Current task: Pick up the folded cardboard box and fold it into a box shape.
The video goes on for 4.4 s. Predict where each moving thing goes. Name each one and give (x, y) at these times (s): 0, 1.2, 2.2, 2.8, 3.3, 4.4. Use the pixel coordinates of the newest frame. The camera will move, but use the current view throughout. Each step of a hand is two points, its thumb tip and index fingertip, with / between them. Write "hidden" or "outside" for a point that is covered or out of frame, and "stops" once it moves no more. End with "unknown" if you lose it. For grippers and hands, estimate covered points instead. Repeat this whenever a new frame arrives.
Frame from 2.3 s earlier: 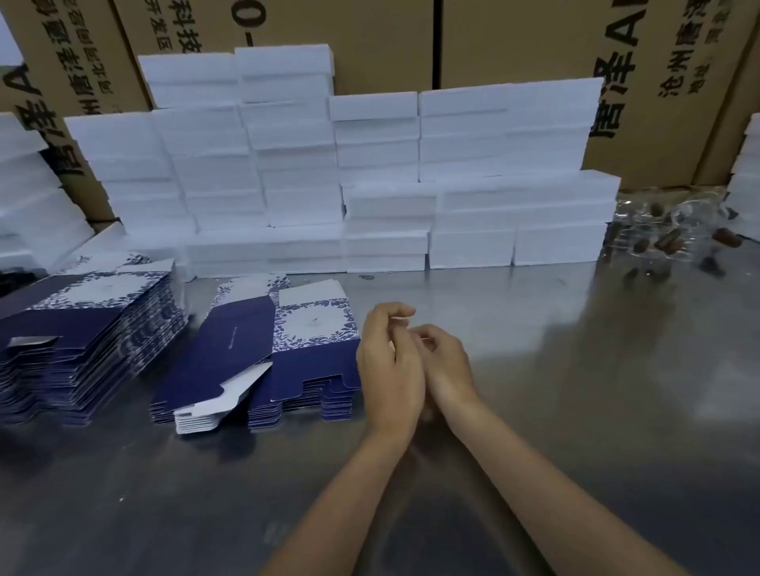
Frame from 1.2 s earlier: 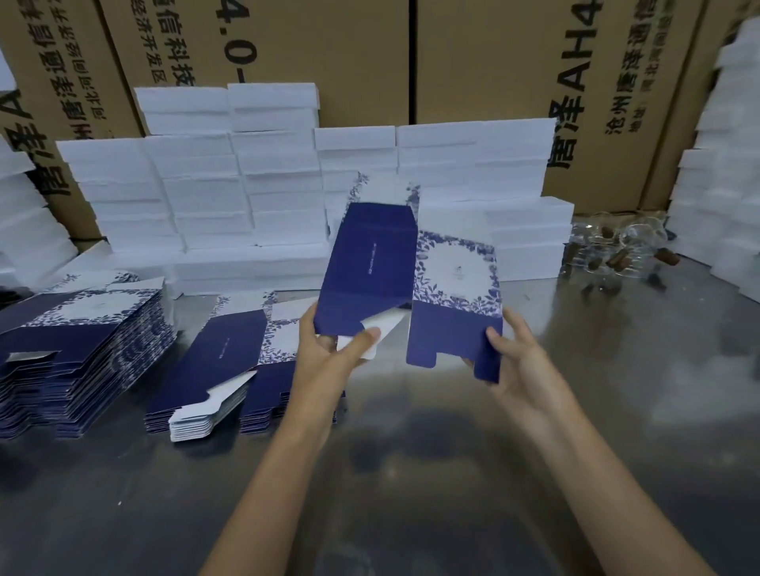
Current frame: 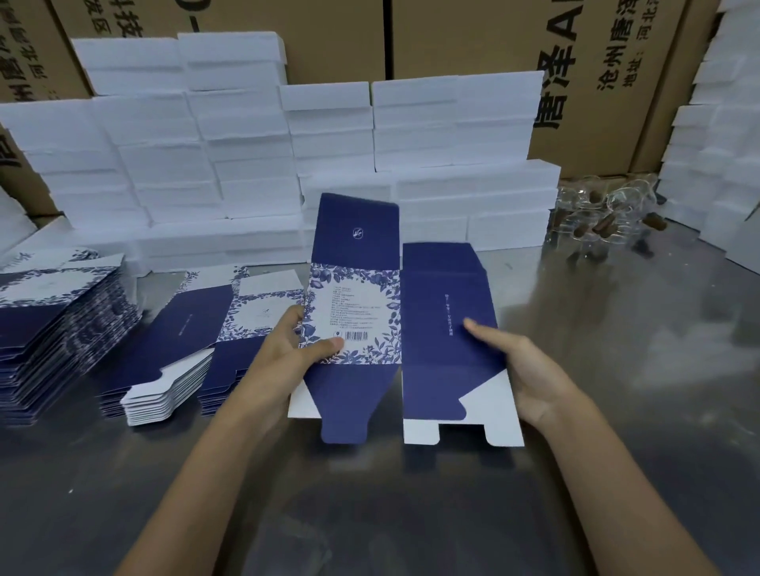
navy floral cardboard box: (400, 323) (428, 318) (387, 322) (380, 324) (386, 324) (388, 331)
left hand: (346, 342)/(336, 307) (396, 378)/(386, 295) (380, 333)/(379, 298) (353, 334)/(370, 301) (367, 338)/(379, 299) (382, 321)/(388, 306)
right hand: (458, 328)/(441, 328) (490, 298)/(456, 303) (406, 342)/(433, 333) (413, 347)/(452, 367) (433, 330)/(452, 346) (390, 321)/(393, 307)

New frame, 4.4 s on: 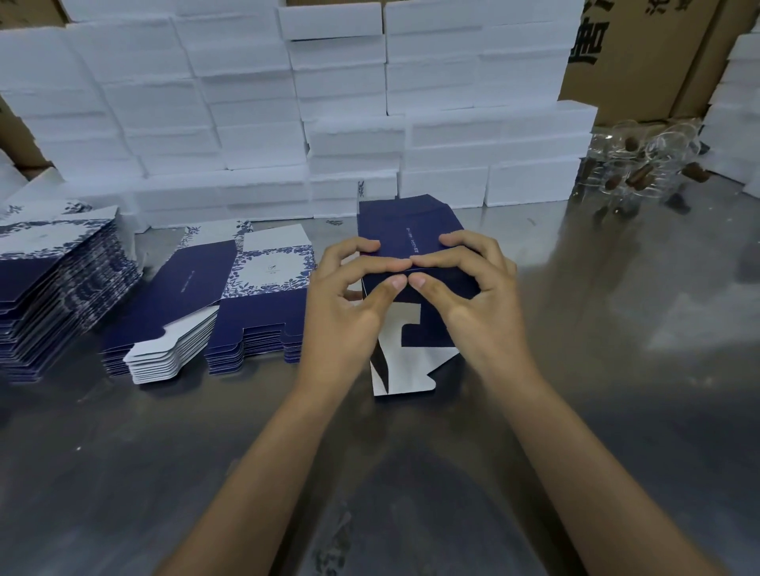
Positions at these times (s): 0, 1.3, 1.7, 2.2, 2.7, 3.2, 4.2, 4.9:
navy floral cardboard box: (410, 285) (407, 258) (396, 271) (401, 275) (411, 278) (416, 279) (403, 273) (430, 273)
left hand: (402, 275)/(409, 257) (405, 323)/(397, 324) (418, 350)/(426, 368) (385, 275)/(387, 234) (402, 279)/(402, 255) (387, 275)/(399, 257) (405, 313)/(399, 286) (412, 323)/(380, 236)
right hand: (411, 274)/(415, 258) (443, 276)/(446, 231) (409, 301)/(416, 240) (422, 299)/(414, 245) (420, 282)/(423, 258) (439, 276)/(435, 257) (447, 345)/(431, 258) (440, 289)/(459, 260)

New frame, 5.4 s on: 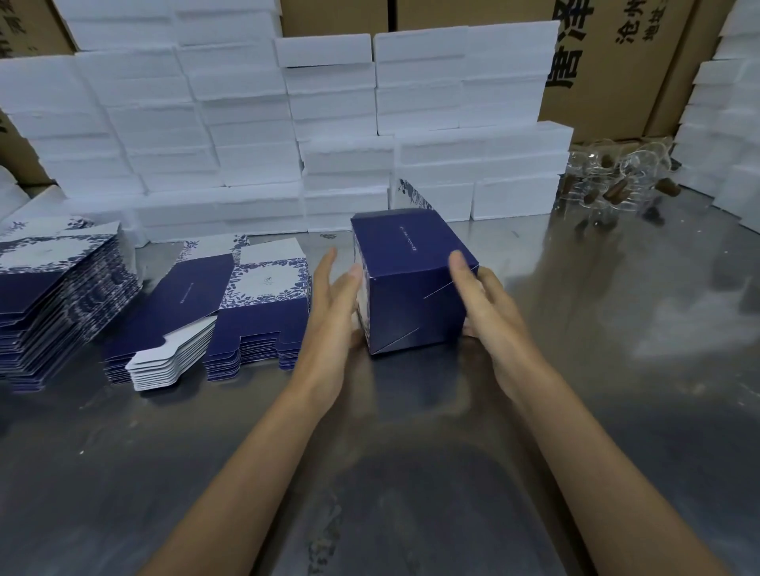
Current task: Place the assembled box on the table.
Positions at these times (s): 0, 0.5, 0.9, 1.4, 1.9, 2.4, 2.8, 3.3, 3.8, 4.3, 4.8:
navy floral cardboard box: (412, 279) (415, 287) (417, 291) (422, 294) (417, 300) (408, 304) (406, 306) (410, 308) (417, 321) (421, 325) (424, 326)
left hand: (368, 266)/(346, 238) (342, 257)/(357, 236) (376, 265)/(366, 262) (367, 248)/(357, 271) (367, 240)/(360, 239) (374, 257)/(366, 231) (372, 265)/(365, 234) (372, 260)/(345, 212) (362, 248)/(373, 243) (388, 239)/(394, 253) (364, 238)/(353, 256)
right hand: (449, 258)/(441, 267) (474, 244)/(457, 251) (438, 267)/(440, 251) (441, 275)/(439, 263) (442, 257)/(424, 262) (444, 271)/(478, 293) (442, 251)/(472, 273) (450, 231)/(443, 220) (447, 240)/(435, 230) (410, 241)/(409, 249) (434, 240)/(454, 245)

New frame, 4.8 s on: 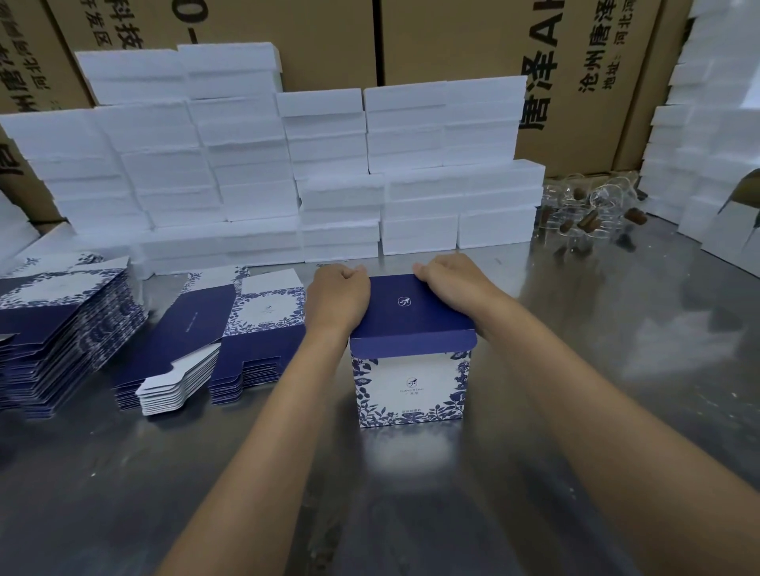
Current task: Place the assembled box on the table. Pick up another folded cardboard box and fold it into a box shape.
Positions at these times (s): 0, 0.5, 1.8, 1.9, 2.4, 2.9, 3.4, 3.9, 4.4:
navy floral cardboard box: (411, 348) (407, 329) (401, 317) (402, 316) (430, 306) (548, 253) (541, 227) stops
left hand: (357, 270)/(347, 286) (356, 245)/(356, 255) (388, 306)/(390, 292) (386, 307)/(390, 291) (402, 306)/(395, 276) (480, 318)/(476, 305) (480, 312)/(477, 307) (425, 306)/(437, 288) (256, 334)/(247, 308)
right hand: (420, 270)/(436, 275) (390, 288)/(391, 288) (414, 304)/(418, 288) (418, 305)/(419, 286) (451, 298)/(442, 278) (531, 256)/(542, 231) (531, 232)/(538, 205) (430, 286)/(435, 260) (278, 327)/(304, 338)

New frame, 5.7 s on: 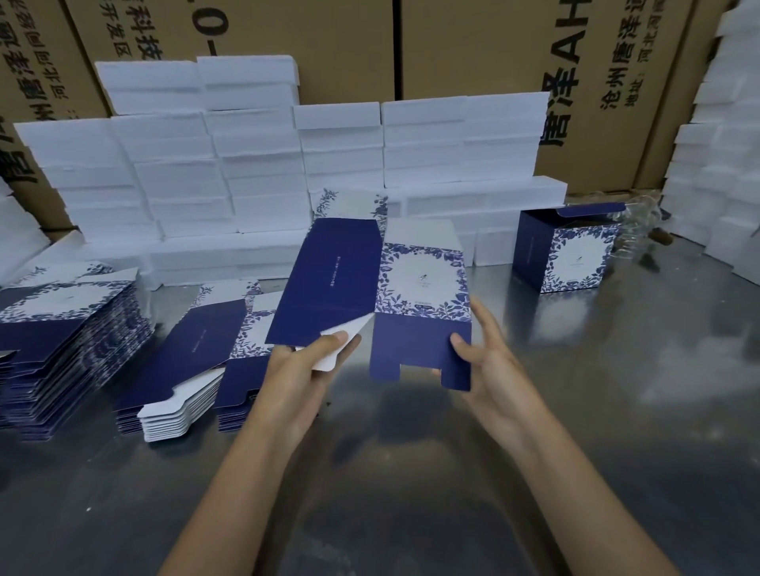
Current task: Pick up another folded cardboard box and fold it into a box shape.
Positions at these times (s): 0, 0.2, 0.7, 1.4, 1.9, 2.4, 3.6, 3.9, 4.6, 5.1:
navy floral cardboard box: (378, 291) (381, 284) (430, 320) (402, 346) (401, 379) (406, 329) (393, 337) (391, 339) (397, 340) (409, 341)
left hand: (346, 338)/(347, 339) (352, 339)/(346, 315) (380, 381)/(406, 321) (341, 330)/(336, 314) (313, 307)/(290, 308) (325, 311)/(335, 329) (378, 346)/(374, 318) (374, 344)/(370, 320) (381, 346)/(376, 318) (404, 397)/(398, 310)
right hand: (446, 338)/(458, 294) (452, 329)/(439, 314) (473, 322)/(458, 324) (462, 343)/(449, 326) (463, 335)/(445, 332) (478, 338)/(461, 324) (418, 386)/(441, 377) (425, 384)/(459, 399) (426, 347)/(463, 364) (417, 343)/(424, 311)

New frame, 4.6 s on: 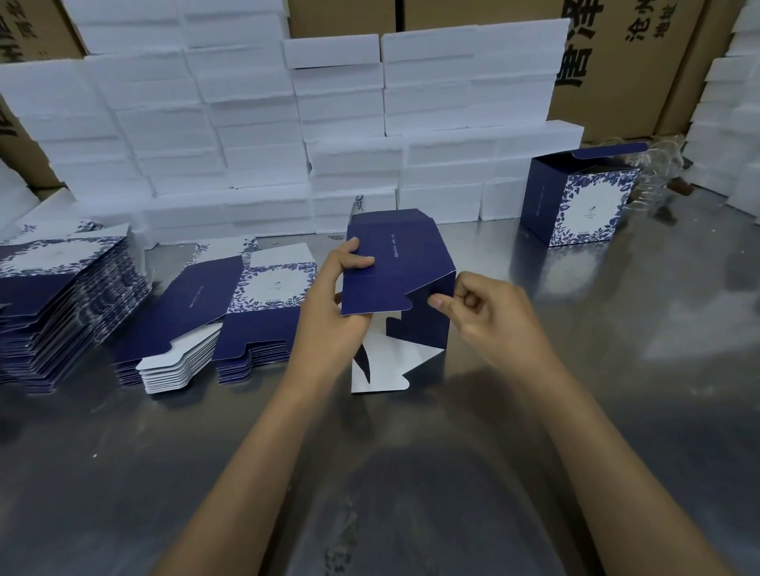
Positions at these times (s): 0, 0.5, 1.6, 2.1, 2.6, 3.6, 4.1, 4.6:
navy floral cardboard box: (398, 291) (410, 291) (414, 294) (402, 261) (415, 281) (413, 287) (415, 287) (420, 282)
left hand: (381, 297)/(375, 267) (405, 347)/(399, 259) (392, 283)/(393, 253) (369, 306)/(365, 278) (386, 334)/(390, 354) (403, 286)/(405, 269) (386, 284)/(403, 265) (441, 346)/(415, 304)
right hand: (429, 298)/(467, 315) (419, 293)/(426, 260) (442, 281)/(436, 264) (472, 248)/(446, 239) (450, 280)/(427, 263) (423, 286)/(424, 265) (437, 285)/(433, 257) (467, 258)/(461, 236)

